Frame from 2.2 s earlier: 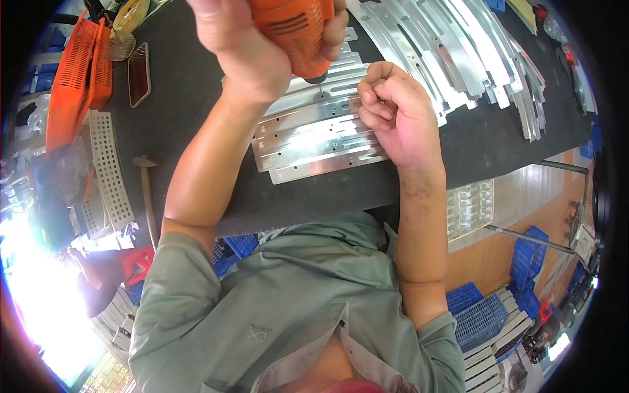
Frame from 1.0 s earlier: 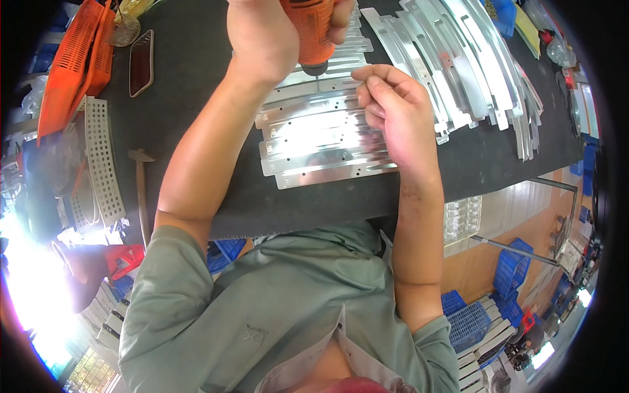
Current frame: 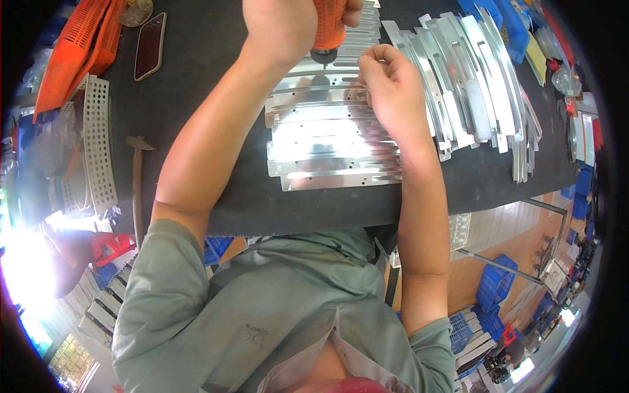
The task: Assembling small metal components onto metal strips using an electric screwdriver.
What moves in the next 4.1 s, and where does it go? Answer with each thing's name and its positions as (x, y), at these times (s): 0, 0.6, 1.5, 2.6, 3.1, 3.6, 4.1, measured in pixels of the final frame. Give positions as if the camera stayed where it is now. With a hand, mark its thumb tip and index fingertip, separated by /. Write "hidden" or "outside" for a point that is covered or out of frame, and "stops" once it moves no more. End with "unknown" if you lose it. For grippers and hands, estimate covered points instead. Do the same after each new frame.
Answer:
orange electric screwdriver: (330, 14) (336, 14) outside outside outside outside outside
right hand: (363, 62)/(358, 66) (377, 58)/(359, 56) (397, 64)/(374, 54) (339, 61)/(341, 54) (352, 53)/(351, 54) (360, 57)/(352, 59) (328, 56)/(328, 49)

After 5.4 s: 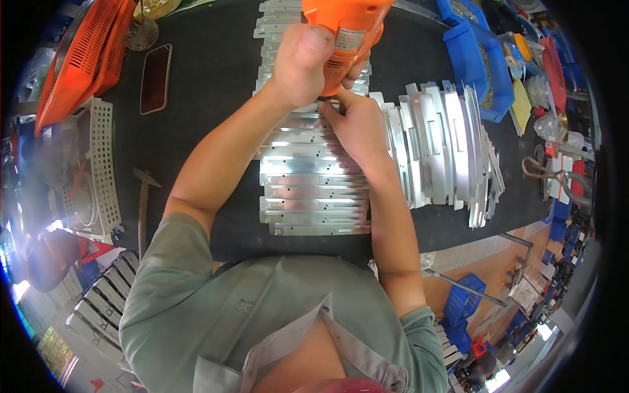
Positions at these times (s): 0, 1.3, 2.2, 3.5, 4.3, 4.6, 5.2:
orange electric screwdriver: (349, 35) (361, 21) (349, 6) (367, 7) outside (381, 1) outside
left hand: (303, 32)/(362, 49) (330, 18)/(369, 29) outside outside/(380, 19) outside/(378, 7) outside/(386, 12) outside
right hand: (327, 107)/(327, 99) (352, 96)/(345, 97) (330, 87)/(331, 87) (326, 77)/(333, 73) (366, 75)/(359, 73) (346, 76)/(344, 68) (334, 67)/(337, 65)

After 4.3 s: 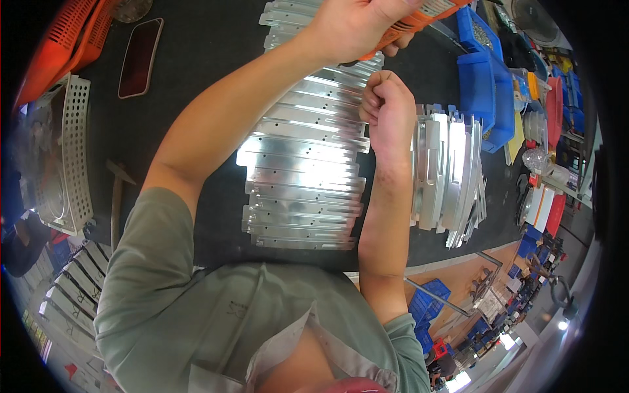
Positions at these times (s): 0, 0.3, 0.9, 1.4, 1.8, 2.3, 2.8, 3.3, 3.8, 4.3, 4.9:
orange electric screwdriver: (421, 17) (426, 22) (418, 5) outside (414, 1) (419, 8) outside outside outside outside outside
left hand: outside/(416, 24) outside/(423, 32) outside/(427, 11) outside/(417, 9) outside/(417, 9) outside/(419, 15) outside/(426, 7) outside outside/(419, 7) outside outside
right hand: (377, 88)/(370, 85) (353, 84)/(351, 73) (341, 71)/(344, 69) (377, 65)/(374, 73) (363, 66)/(353, 64) (348, 70)/(346, 63) (342, 60)/(347, 57) (392, 57)/(387, 54) (349, 51)/(351, 48) (344, 47)/(347, 47) (371, 38)/(370, 44)

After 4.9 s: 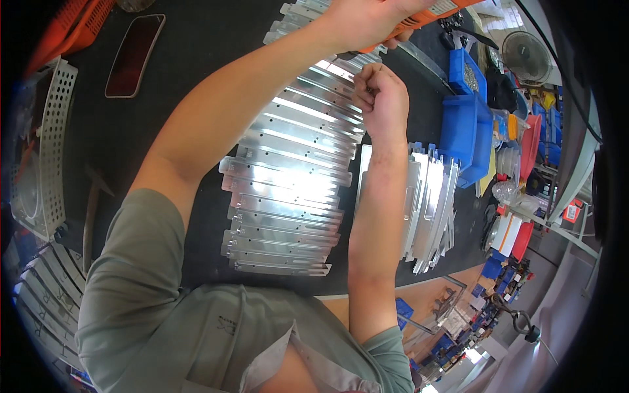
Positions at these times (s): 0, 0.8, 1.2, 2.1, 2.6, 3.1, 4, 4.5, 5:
orange electric screwdriver: (421, 19) (401, 16) (407, 9) (410, 16) (429, 7) outside outside outside outside
left hand: outside/(415, 24) outside/(414, 16) outside/(420, 9) outside/(418, 19) outside/(420, 18) outside/(435, 6) outside/(418, 8) outside outside
right hand: (369, 74)/(367, 81) (332, 62)/(335, 59) (380, 56)/(377, 62) (345, 58)/(344, 58) (336, 54)/(336, 54) (388, 50)/(385, 57) (345, 47)/(349, 45) (367, 41)/(365, 45) (358, 39)/(353, 39)

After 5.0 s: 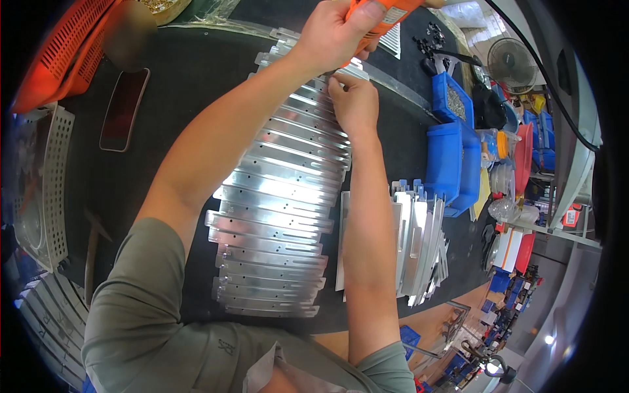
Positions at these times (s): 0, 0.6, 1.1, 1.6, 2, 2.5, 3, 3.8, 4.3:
orange electric screwdriver: (383, 21) (384, 18) (396, 8) (395, 11) (394, 9) (394, 6) (405, 5) stops
left hand: (375, 6)/(377, 32) (384, 11)/(371, 41) outside/(385, 31) (401, 9)/(392, 32) (395, 8)/(384, 35) (393, 2)/(381, 32) (408, 10)/(392, 34) (412, 6)/(395, 30) (410, 2)/(393, 27)
right hand: (335, 80)/(331, 80) (325, 81)/(327, 81) (326, 79)/(328, 79) (375, 76)/(367, 76) (342, 79)/(341, 77) (332, 74)/(333, 74) (331, 74)/(336, 71) (341, 70)/(341, 69) (340, 70)/(339, 67)

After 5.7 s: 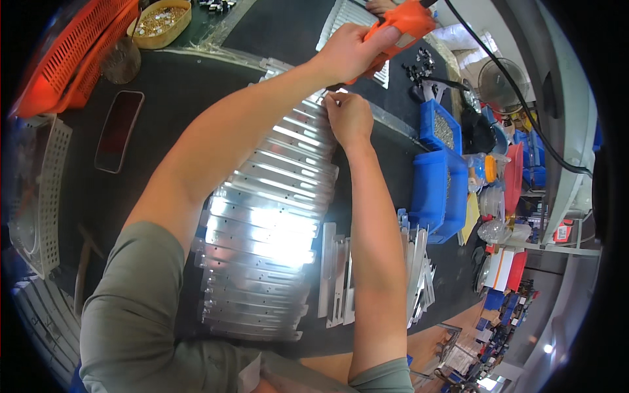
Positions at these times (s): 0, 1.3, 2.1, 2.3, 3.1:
orange electric screwdriver: (397, 37) (381, 25) (373, 22) (377, 24) (443, 132)
left hand: (399, 36)/(380, 64) (377, 15)/(370, 41) (377, 2)/(368, 38) (377, 5)/(370, 41) (426, 149)/(447, 123)
right hand: (328, 98)/(329, 99) (337, 81)/(332, 84) (323, 88)/(325, 84) (316, 89)/(318, 84) (329, 171)/(333, 169)

